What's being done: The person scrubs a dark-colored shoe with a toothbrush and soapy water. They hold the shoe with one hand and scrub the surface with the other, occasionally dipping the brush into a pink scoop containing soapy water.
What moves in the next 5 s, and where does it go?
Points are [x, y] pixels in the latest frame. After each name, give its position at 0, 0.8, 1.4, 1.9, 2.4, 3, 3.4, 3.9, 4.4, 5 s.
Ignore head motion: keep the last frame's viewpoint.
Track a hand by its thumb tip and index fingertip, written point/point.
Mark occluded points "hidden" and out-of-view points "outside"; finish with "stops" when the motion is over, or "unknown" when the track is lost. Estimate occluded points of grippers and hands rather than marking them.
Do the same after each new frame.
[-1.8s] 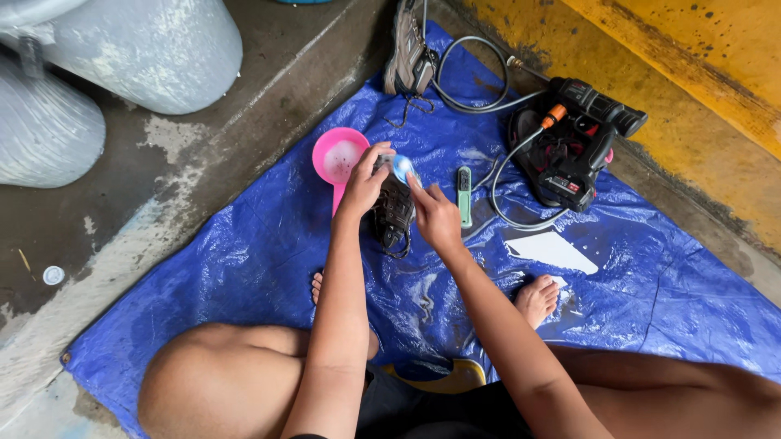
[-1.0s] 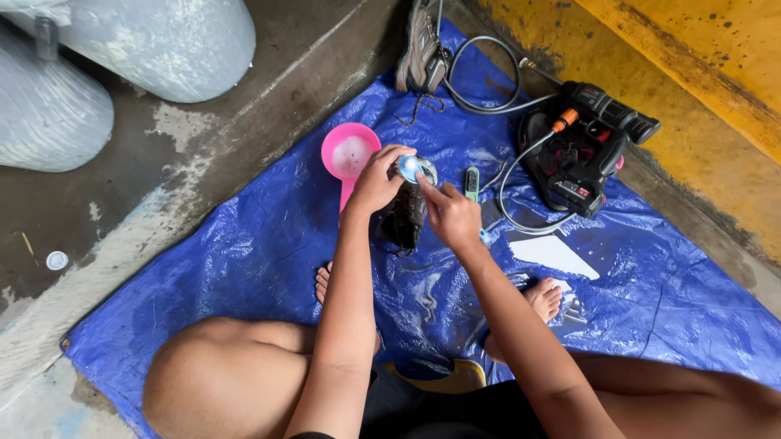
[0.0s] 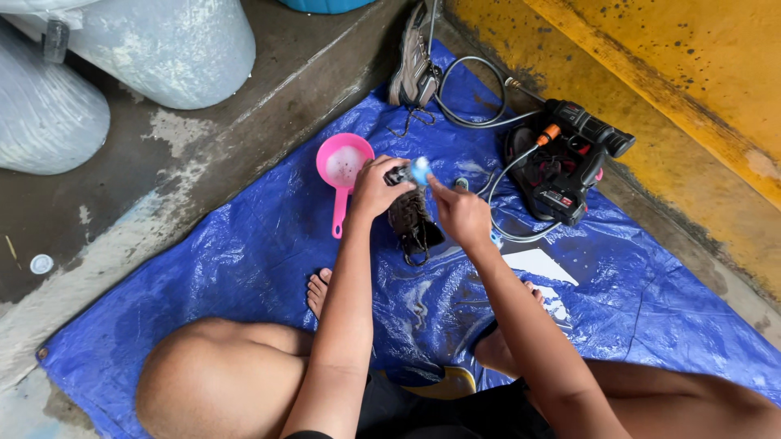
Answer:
dark soapy lace-up shoe: [410, 213] [417, 209] [418, 209] [407, 211] [398, 212] [388, 207] [391, 205] [391, 206] [394, 208] [396, 210]
light blue scrub brush: [454, 205] [467, 196] [465, 194] [463, 201] [464, 223] [442, 245] [437, 229] [432, 219] [437, 222] [446, 240]
left hand: [412, 187]/[409, 161] [423, 183]/[410, 157] [422, 186]/[406, 160] [409, 187]/[411, 161] [404, 185]/[400, 168] [397, 173]/[390, 150] [403, 173]/[397, 152] [402, 174]/[395, 154] [407, 177]/[398, 159] [404, 172]/[399, 160]
right hand: [435, 197]/[427, 180] [449, 188]/[432, 172] [446, 187]/[423, 176] [446, 195]/[442, 174] [450, 219]/[451, 194] [425, 226]/[434, 243] [423, 208]/[425, 227] [415, 200]/[419, 217] [420, 201]/[424, 219] [430, 218]/[434, 238]

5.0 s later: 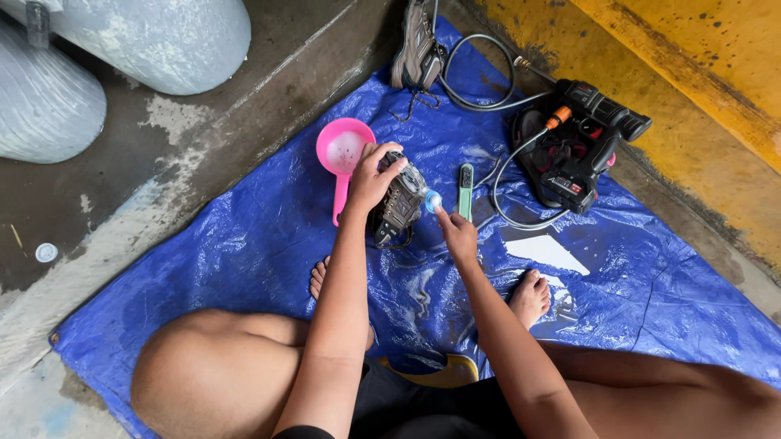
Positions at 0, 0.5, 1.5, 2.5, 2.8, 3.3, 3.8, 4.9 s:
light blue scrub brush: [451, 230] [448, 233] [449, 229] [451, 218] [460, 223] [456, 219] [461, 206] [468, 189]
right hand: [434, 208]/[438, 228] [433, 209]/[432, 232] [435, 206]/[434, 225] [433, 196]/[439, 213] [442, 204]/[447, 223] [438, 197]/[442, 219] [440, 185]/[444, 205] [434, 166]/[452, 191]

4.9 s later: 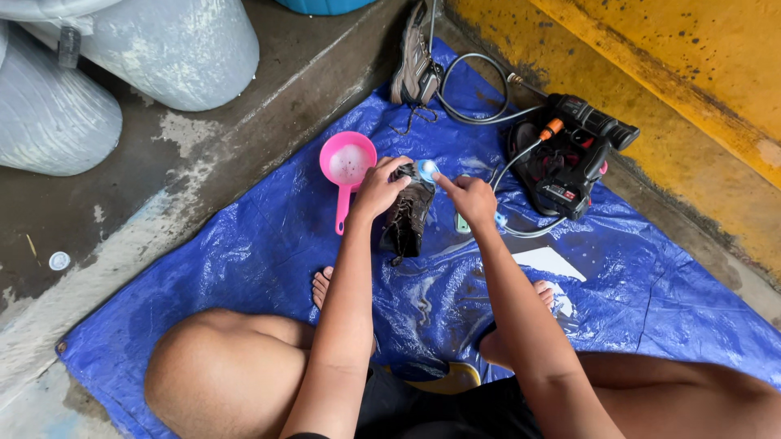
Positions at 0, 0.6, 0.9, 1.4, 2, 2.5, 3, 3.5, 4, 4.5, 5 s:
light blue scrub brush: [464, 196] [469, 196] [464, 195] [460, 200] [486, 188] [465, 183] [490, 182] [473, 182] [478, 181] [473, 182] [467, 184]
left hand: [409, 180]/[413, 162] [413, 181]/[417, 162] [413, 184]/[417, 164] [412, 183]/[414, 162] [422, 190]/[419, 164] [428, 193]/[424, 166] [421, 190]/[420, 165] [425, 190]/[424, 165] [419, 192]/[418, 167] [416, 191]/[414, 167] [423, 192]/[422, 166]
right hand: [431, 175]/[448, 199] [433, 179]/[451, 199] [429, 180]/[448, 195] [429, 183]/[444, 198] [447, 179]/[468, 182] [425, 184]/[450, 183] [449, 179]/[475, 182] [432, 178]/[457, 181] [436, 181]/[462, 181] [433, 179]/[459, 181] [428, 180]/[452, 184]

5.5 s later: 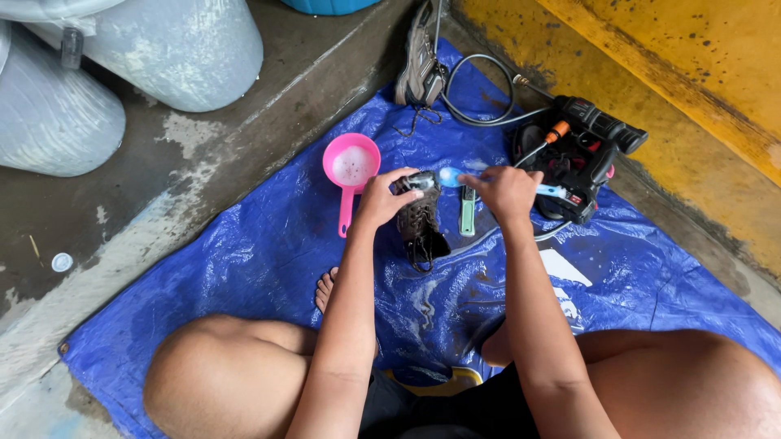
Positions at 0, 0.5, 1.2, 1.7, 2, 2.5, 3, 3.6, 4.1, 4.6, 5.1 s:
light blue scrub brush: [502, 184] [482, 184] [475, 206] [460, 197] [469, 194] [464, 208] [464, 190] [479, 186] [475, 196] [478, 164] [477, 174]
left hand: [419, 194]/[420, 169] [426, 200]/[423, 176] [411, 196]/[413, 170] [416, 197]/[417, 170] [418, 194]/[420, 169] [411, 198]/[414, 174] [413, 199]/[416, 169] [424, 198]/[420, 171] [433, 203]/[420, 163] [426, 209]/[420, 170] [425, 211]/[422, 167]
right hand: [460, 180]/[482, 183] [439, 174]/[465, 186] [447, 188]/[460, 204] [427, 185]/[442, 194] [436, 183]/[452, 191] [440, 186]/[450, 201] [428, 186]/[450, 191] [441, 180]/[466, 187] [443, 182]/[461, 196] [432, 175]/[467, 169] [431, 187]/[466, 181]

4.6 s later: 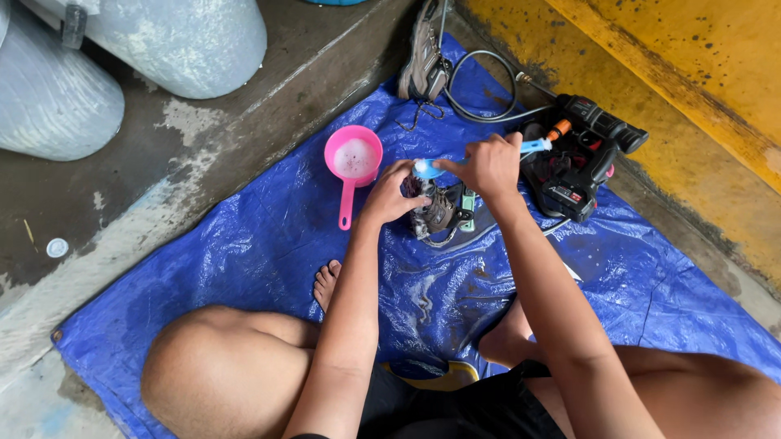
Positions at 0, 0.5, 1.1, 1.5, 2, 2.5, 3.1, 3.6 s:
light blue scrub brush: [482, 157] [480, 168] [472, 170] [477, 163] [468, 177] [466, 167] [466, 168] [468, 181]
left hand: [429, 202]/[424, 163] [427, 203]/[425, 160] [415, 213]/[418, 156] [415, 211]/[415, 155] [412, 187]/[407, 155] [412, 192]/[409, 156] stops
right hand: [435, 168]/[470, 163] [434, 179]/[470, 174] [431, 193]/[461, 178] [436, 184]/[466, 172] [427, 194]/[458, 184] [431, 190]/[457, 174] [427, 190]/[455, 174] [432, 203]/[453, 186]

